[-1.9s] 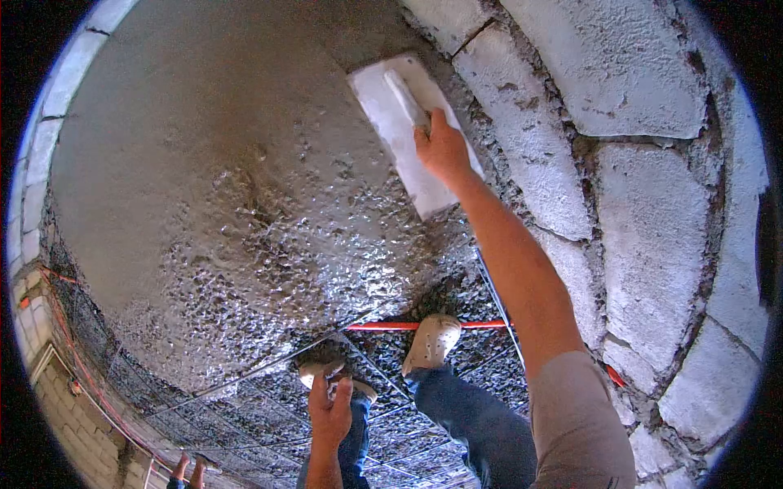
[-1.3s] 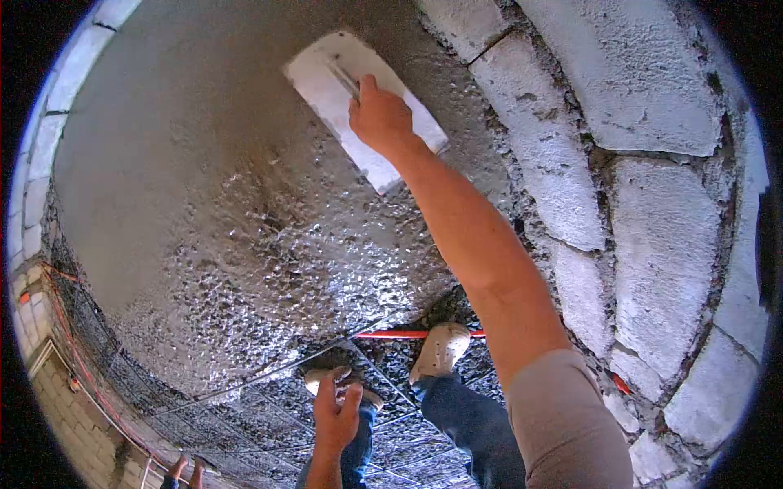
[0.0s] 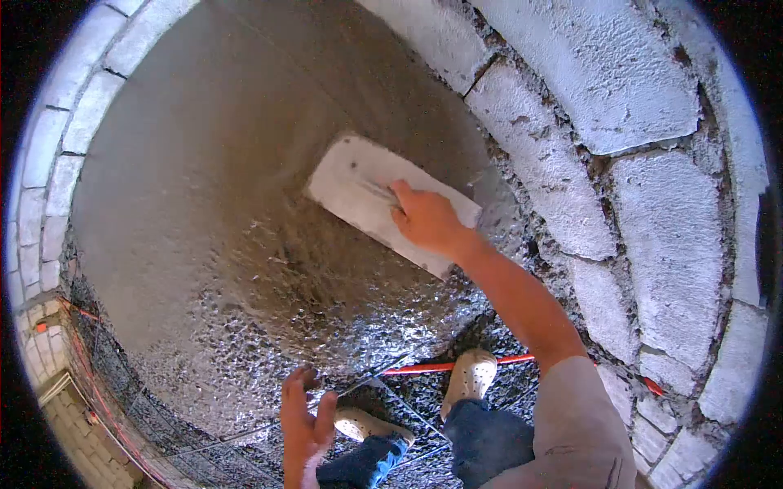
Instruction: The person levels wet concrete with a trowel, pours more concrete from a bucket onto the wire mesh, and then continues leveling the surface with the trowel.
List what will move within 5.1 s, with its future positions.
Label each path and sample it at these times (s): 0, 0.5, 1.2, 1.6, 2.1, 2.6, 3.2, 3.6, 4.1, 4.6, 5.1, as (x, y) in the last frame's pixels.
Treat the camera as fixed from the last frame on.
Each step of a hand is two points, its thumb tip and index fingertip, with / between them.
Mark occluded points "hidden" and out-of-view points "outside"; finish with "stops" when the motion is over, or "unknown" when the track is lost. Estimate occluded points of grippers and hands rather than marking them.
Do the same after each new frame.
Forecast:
white rectangular trowel: (391, 205) (411, 150) (405, 125) (450, 161) (407, 141) (411, 107) (454, 171) (418, 152) (413, 112) (446, 157) (389, 158)
left hand: (330, 396)/(310, 373) (299, 438)/(266, 419) (307, 441)/(275, 425) (303, 444)/(276, 422) (299, 441)/(274, 421) (300, 439)/(279, 419) (304, 431)/(278, 412) (312, 436)/(281, 419) (304, 439)/(285, 420) (298, 430)/(281, 411) (300, 442)/(276, 423)
right hand: (397, 207)/(400, 189) (405, 141)/(415, 118) (397, 116)/(414, 100) (453, 149)/(468, 132) (399, 130)/(411, 126) (399, 96)/(410, 94) (456, 166)/(467, 155) (422, 134)/(434, 128) (404, 96)/(412, 90) (444, 149)/(456, 139) (384, 149)/(392, 139)

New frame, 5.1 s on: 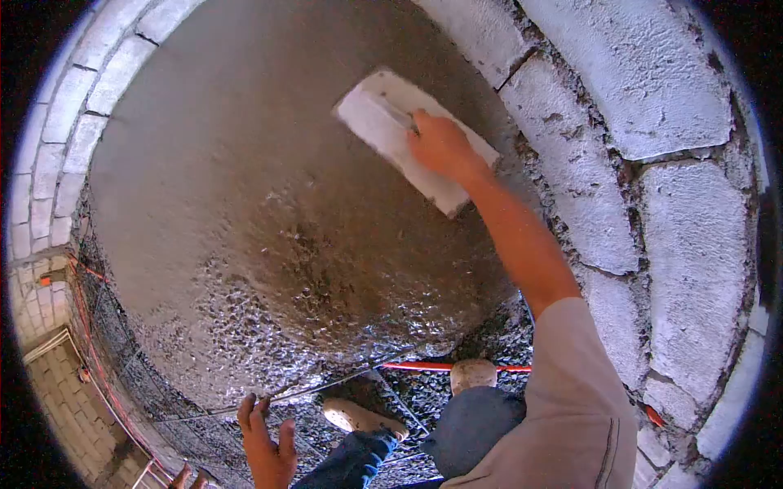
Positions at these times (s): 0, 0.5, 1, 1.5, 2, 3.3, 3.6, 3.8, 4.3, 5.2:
white rectangular trowel: (416, 142) (446, 99) (434, 92) (368, 115) (435, 87) (352, 156) (298, 300) (309, 261) (405, 154) (458, 358)
left hand: (284, 424)/(261, 401) (284, 426)/(260, 408) (280, 434)/(258, 411) (285, 439)/(262, 415) (285, 435)/(262, 414) (278, 438)/(250, 415) (277, 436)/(253, 416) (271, 432)/(250, 411) (285, 419)/(262, 394) (431, 483)/(423, 468)
right hand: (412, 132)/(421, 123) (444, 86)/(455, 77) (434, 75)/(448, 67) (360, 102)/(366, 93) (432, 68)/(445, 58) (344, 139)/(349, 127) (287, 296)/(281, 284) (307, 267)/(305, 248) (404, 139)/(401, 124) (460, 374)/(476, 348)

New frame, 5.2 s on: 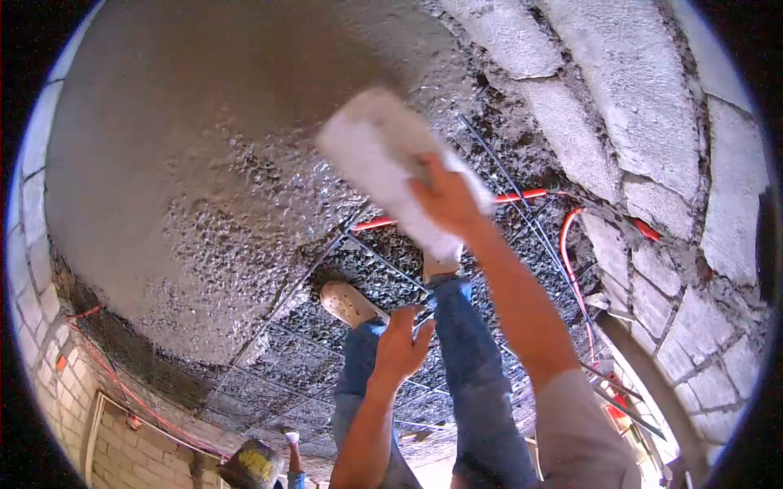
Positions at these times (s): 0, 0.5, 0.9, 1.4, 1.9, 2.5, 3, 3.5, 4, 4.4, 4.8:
white rectangular trowel: (404, 171) (526, 182) (516, 219) (452, 144) (362, 23) (306, 45) (281, 161) (259, 19) (341, 38) (397, 75) (395, 80)
left hand: (432, 325)/(420, 311) (409, 311)/(397, 299) (391, 317)/(378, 305) (388, 308)/(374, 298) (365, 298)/(351, 290) (357, 298)/(342, 289) (389, 285)/(374, 278) (363, 274)/(347, 260) (393, 298)/(380, 281) (402, 306)/(391, 290) (394, 303)/(381, 289)
right hand: (411, 185)/(419, 158) (516, 202)/(517, 173) (509, 250)/(513, 215) (465, 147)/(472, 125) (367, 12)/(374, 1) (315, 33)/(314, 20) (287, 174)/(278, 158) (246, 18)/outside (324, 38)/(361, 22) (382, 72)/(418, 64) (387, 79)/(422, 77)

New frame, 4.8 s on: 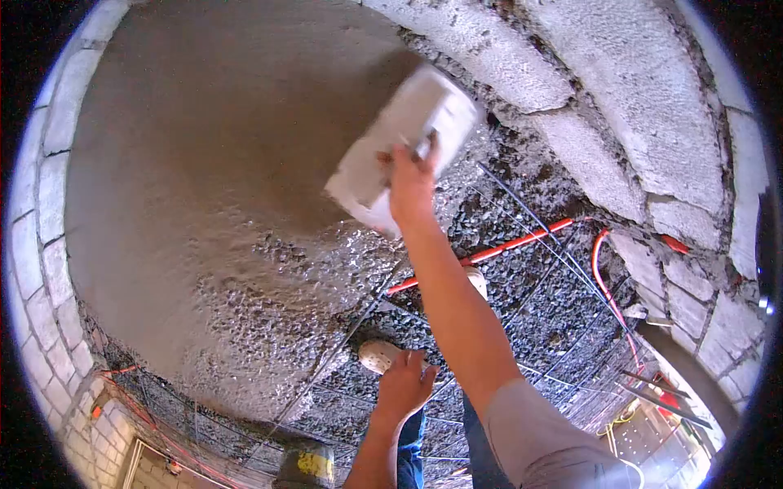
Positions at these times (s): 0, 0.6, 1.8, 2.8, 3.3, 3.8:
white rectangular trowel: (404, 149) (317, 70) (463, 187) (536, 307) stops
left hand: (433, 369)/(420, 356) (384, 346)/(370, 334) (442, 381)/(431, 368) (352, 468)/(344, 465) (413, 482)/(406, 480) outside
right hand: (395, 148)/(431, 136) (297, 65)/(336, 52) (459, 201)/(482, 173) (542, 324)/(543, 313) (532, 271)/(541, 244) (501, 381)/(502, 357)

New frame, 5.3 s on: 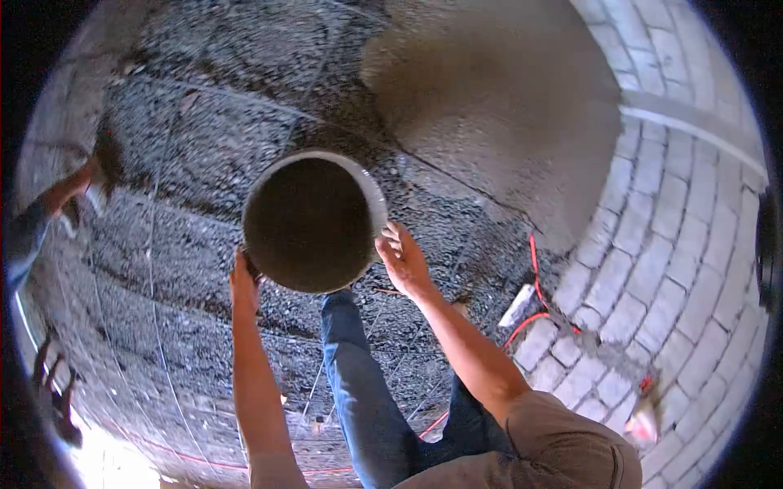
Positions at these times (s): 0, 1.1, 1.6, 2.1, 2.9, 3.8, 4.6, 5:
grey bucket with yellow label: (313, 222) (400, 155) (379, 155) (400, 145) (410, 132) (521, 110) (339, 141) (122, 272)
left hand: (237, 251)/(258, 250) (393, 137)/(379, 155) (318, 202)/(316, 213) (374, 173)/(359, 189) (348, 142)/(337, 140) (599, 101)/(566, 60) (228, 193)/(224, 189) (192, 375)/(203, 366)
right hand: (379, 241)/(390, 221) (440, 173)/(456, 142) (434, 161)/(450, 134) (466, 131)/(479, 108) (497, 124)/(504, 111) (527, 189)/(534, 173) (470, 101)/(474, 81) (107, 287)/(99, 276)

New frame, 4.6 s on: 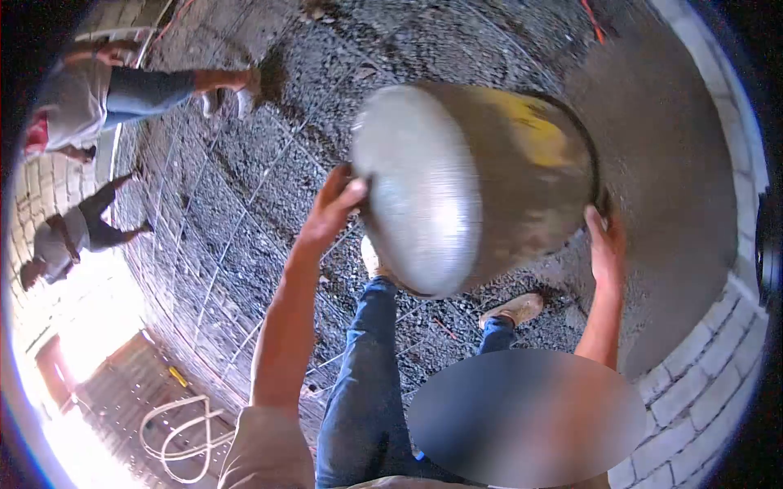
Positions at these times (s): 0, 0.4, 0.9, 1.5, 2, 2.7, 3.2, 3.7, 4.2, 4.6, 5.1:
grey bucket with yellow label: (471, 183) (239, 175) (244, 187) (254, 193) (288, 234) (288, 234) hidden hidden hidden hidden hidden
left hand: (362, 178)/(360, 170) (242, 283)/(255, 283) (292, 318)/(301, 322) (290, 322)/(294, 325) (298, 329)/(296, 325) (389, 392)/(380, 363) (327, 367)/(319, 340) (310, 314)/(320, 307) (436, 434)/(421, 398) (403, 422)/(385, 393) (518, 442)/(509, 417)
right hand: (590, 207)/(604, 188) (221, 179)/(219, 166) (219, 218)/(211, 209) (243, 213)/(238, 201) (500, 376)/(509, 352) outside/(668, 474) outside (352, 468)/(356, 466) outside outside outside

